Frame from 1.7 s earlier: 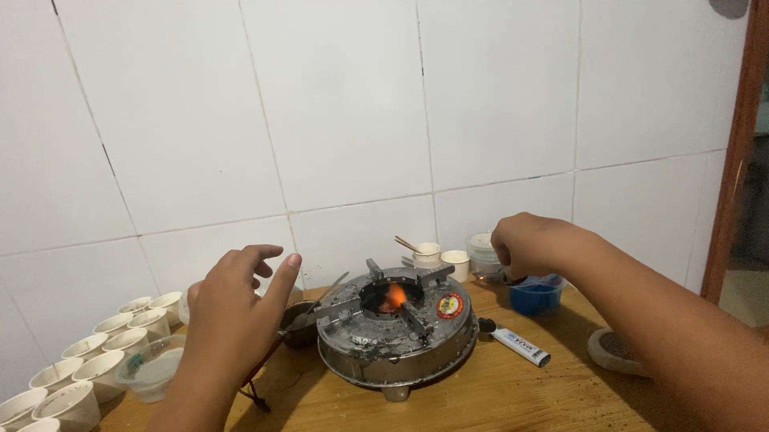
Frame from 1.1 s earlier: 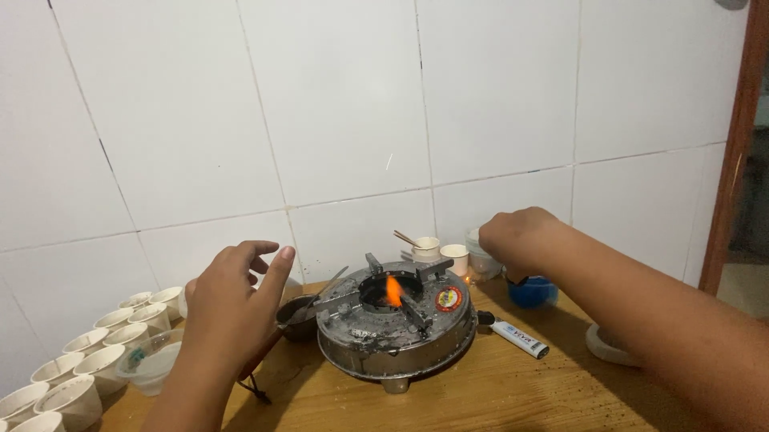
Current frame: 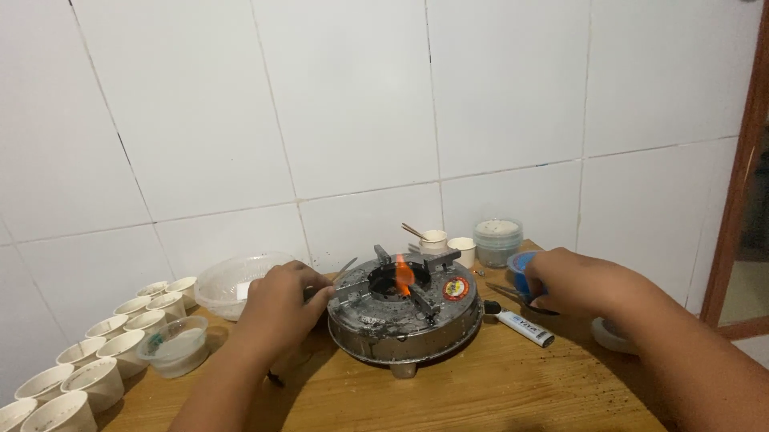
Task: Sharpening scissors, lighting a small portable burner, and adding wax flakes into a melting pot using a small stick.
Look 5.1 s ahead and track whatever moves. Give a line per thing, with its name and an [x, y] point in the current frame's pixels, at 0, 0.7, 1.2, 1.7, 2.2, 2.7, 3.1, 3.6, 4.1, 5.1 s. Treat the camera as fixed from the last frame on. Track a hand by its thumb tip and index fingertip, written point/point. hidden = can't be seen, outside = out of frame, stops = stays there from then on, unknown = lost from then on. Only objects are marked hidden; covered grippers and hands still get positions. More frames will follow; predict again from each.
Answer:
small metal pot with wooden handle: [312, 295] [312, 295] [312, 295] [312, 295] [312, 295] [312, 295] [309, 310] stops
black-handled scissors: [525, 301] [538, 322] stops
left hand: [331, 290]/[331, 291] [336, 295]/[331, 297] [331, 298]/[328, 295] [336, 299]/[330, 295] [288, 290]/[278, 291] [304, 349]/[280, 341] [288, 336]/[270, 341] [289, 341]/[273, 351] [306, 325]/[274, 330] [315, 274]/[304, 284]
right hand: [539, 305]/[541, 305] [510, 305]/[506, 312] [510, 302]/[515, 307] [513, 297]/[517, 303] [510, 300]/[509, 303] [514, 296]/[514, 302] [510, 298]/[519, 303] [498, 296]/[518, 305] [506, 306]/[525, 303] [511, 261]/[494, 243]

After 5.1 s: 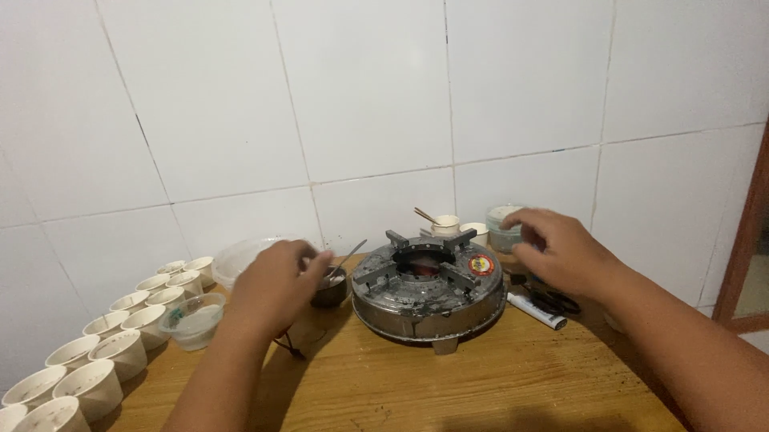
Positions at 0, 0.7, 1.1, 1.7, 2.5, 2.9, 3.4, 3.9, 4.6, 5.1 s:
small metal pot with wooden handle: [329, 288] [325, 289] [328, 240] [372, 223] [410, 246] [414, 255] stops
small metal spoon: [345, 259] [340, 266] [343, 213] [399, 197] [439, 224] [444, 239] stops
left hand: [329, 253]/[318, 264] [305, 318]/[286, 314] [310, 275]/[296, 272] [332, 238]/[332, 229] [363, 258]/[375, 252] [365, 266]/[368, 263] [360, 268]/[359, 252] [352, 268]/[347, 250] [350, 269]/[350, 246] [359, 272]/[359, 251]
right hand: [523, 245]/[506, 227] [535, 227]/[515, 208] [523, 229]/[512, 214] [518, 234]/[509, 228] [517, 236]/[507, 235] [518, 239]/[507, 239] [516, 242]/[508, 237] [522, 239]/[513, 237] [529, 244]/[513, 226] [528, 240]/[509, 210]

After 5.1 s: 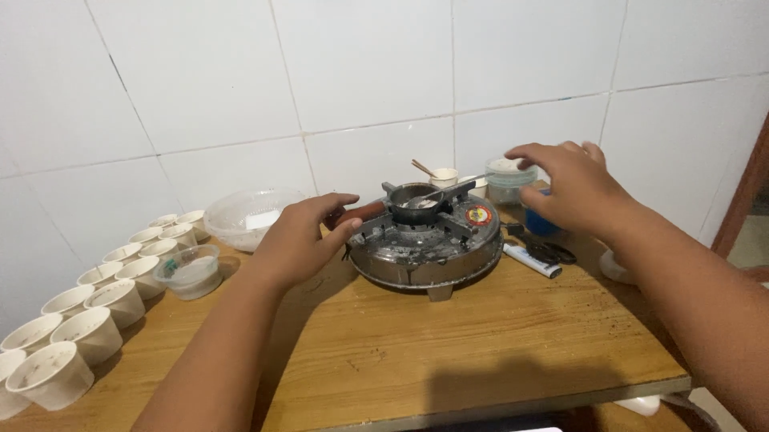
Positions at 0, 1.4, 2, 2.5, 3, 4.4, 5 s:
small metal spoon: [446, 190] [419, 182] [420, 187] [424, 191] [426, 185] [439, 188] [421, 188]
left hand: [354, 220]/[354, 200] [360, 225]/[361, 209] stops
right hand: [528, 190]/[510, 158] [435, 169]/[427, 169] [421, 167]/[414, 176] [426, 161]/[424, 182] [431, 160]/[427, 174] [444, 146]/[443, 169] [430, 161]/[424, 178]

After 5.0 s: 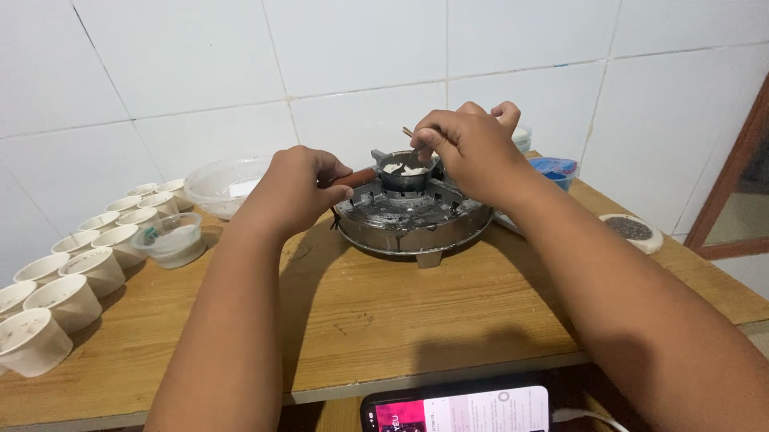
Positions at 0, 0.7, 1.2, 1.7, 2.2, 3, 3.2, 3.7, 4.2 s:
small metal spoon: [411, 158] [422, 156] [400, 165] [422, 154] [407, 159] [419, 154] [406, 146] [420, 151] [437, 156]
right hand: [420, 128]/[414, 147] [432, 116]/[425, 141] [411, 147]/[410, 162] [423, 122]/[421, 140] [416, 121]/[418, 135] [417, 126]/[417, 143] [426, 121]/[421, 133] [422, 134]/[420, 148] [444, 117]/[442, 148]

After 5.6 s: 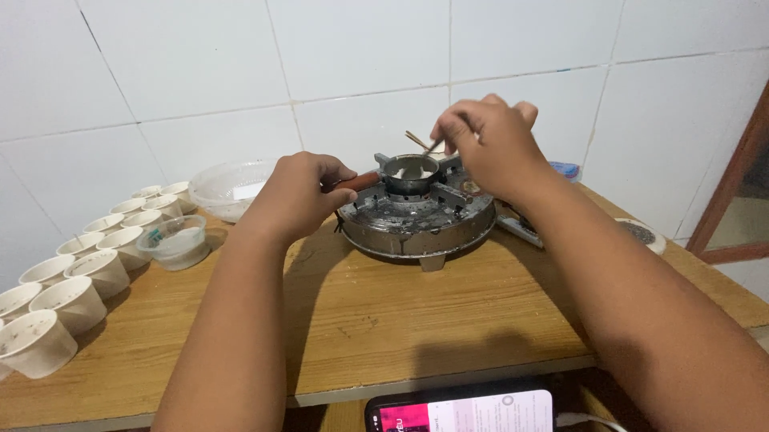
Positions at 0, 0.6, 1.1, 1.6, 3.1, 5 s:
small metal spoon: [431, 149] [447, 166] stops
right hand: [438, 119]/[436, 142] [517, 256]/[508, 246] [452, 379]/[419, 327] outside/[403, 392] outside/[471, 420] unknown

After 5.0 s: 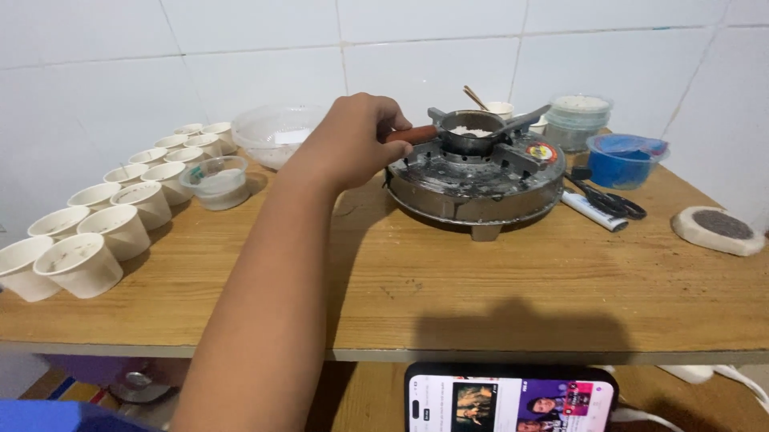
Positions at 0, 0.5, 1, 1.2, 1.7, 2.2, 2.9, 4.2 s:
left hand: [402, 151]/[404, 135] [401, 149]/[404, 135] [403, 152]/[404, 140] [404, 149]/[400, 148] [404, 149]/[399, 150] [417, 150]/[403, 131] [400, 151]/[379, 164] [408, 152]/[403, 142]

